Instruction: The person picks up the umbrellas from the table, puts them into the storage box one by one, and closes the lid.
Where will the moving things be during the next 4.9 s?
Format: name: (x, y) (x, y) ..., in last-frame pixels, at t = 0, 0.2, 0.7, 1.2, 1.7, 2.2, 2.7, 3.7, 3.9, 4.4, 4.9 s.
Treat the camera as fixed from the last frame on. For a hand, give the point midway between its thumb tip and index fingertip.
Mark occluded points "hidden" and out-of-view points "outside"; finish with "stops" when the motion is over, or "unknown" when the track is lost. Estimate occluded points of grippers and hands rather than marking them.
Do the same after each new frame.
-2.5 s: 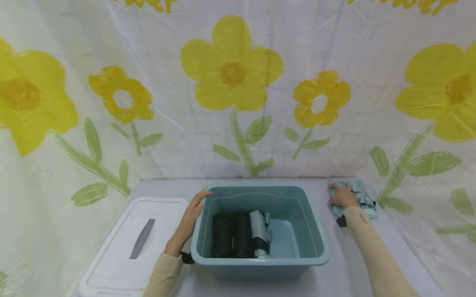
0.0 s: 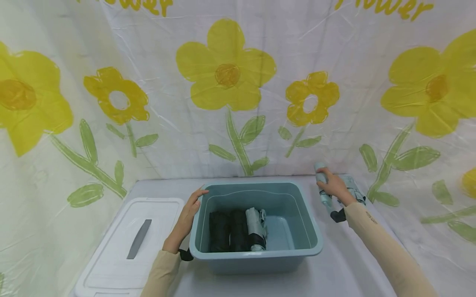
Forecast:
light blue folded umbrella: (323, 184) (322, 184) (319, 184) (315, 183) (313, 181) (309, 180) (306, 179) (292, 190) (288, 193) (282, 202) (277, 209)
right hand: (315, 176) (314, 176) (311, 175) (308, 175) (304, 173) (301, 171) (298, 171) (283, 183) (280, 186) (272, 197) (267, 203)

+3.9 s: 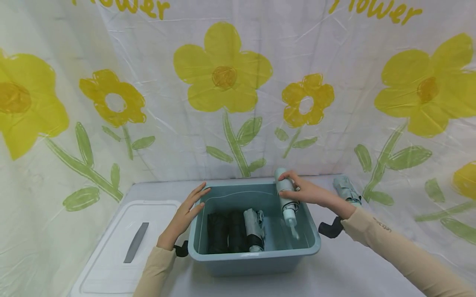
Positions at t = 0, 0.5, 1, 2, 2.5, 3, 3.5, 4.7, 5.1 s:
light blue folded umbrella: (286, 193) (280, 202) (275, 209) (269, 221) (269, 228) stops
right hand: (277, 187) (270, 197) (265, 204) (259, 214) (263, 217) (260, 220) (255, 222) (260, 201) (265, 196)

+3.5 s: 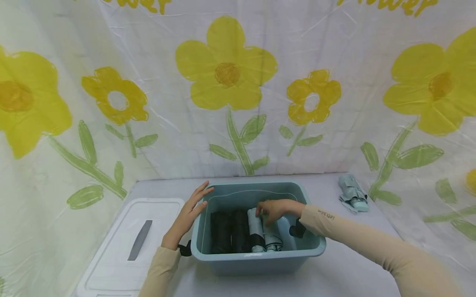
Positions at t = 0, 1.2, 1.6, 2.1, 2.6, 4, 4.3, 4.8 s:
right hand: (259, 222) (263, 201) (269, 196) (279, 190) (294, 181) (324, 187) (329, 189) (337, 192)

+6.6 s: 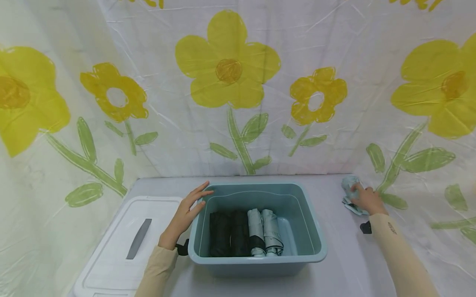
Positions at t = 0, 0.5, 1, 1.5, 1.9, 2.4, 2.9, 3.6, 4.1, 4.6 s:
light blue folded umbrella with loose strap: (356, 194) (355, 194) (356, 194) (356, 193) (357, 194) (358, 194) (358, 194) (352, 194) (347, 193) (340, 191)
right hand: (350, 195) (348, 194) (345, 192) (345, 192) (345, 192) (346, 192) (345, 189) (341, 189) (337, 184) (331, 184)

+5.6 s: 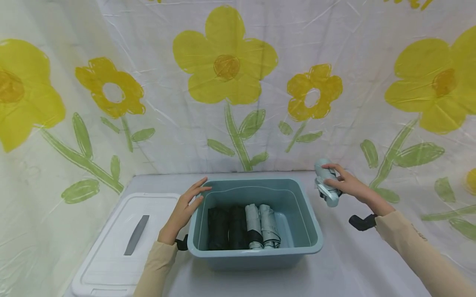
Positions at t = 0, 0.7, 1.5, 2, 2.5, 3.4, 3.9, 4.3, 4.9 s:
light blue folded umbrella with loose strap: (326, 182) (313, 184) (294, 196) (286, 203) (280, 210) (275, 220) (280, 223) stops
right hand: (322, 174) (308, 175) (288, 187) (277, 193) (269, 201) (264, 212) (270, 218) (271, 220) (274, 220)

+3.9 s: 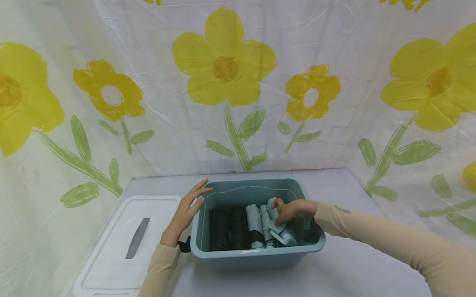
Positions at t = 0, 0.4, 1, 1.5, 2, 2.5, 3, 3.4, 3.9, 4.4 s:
left hand: (205, 194) (205, 194) (205, 194) (205, 194) (202, 196) (196, 197) (188, 205) (179, 211) (165, 217) (150, 222)
right hand: (271, 217) (272, 220) (275, 220) (273, 215) (274, 206) (277, 194) (283, 186) (288, 183) (290, 184) (286, 186)

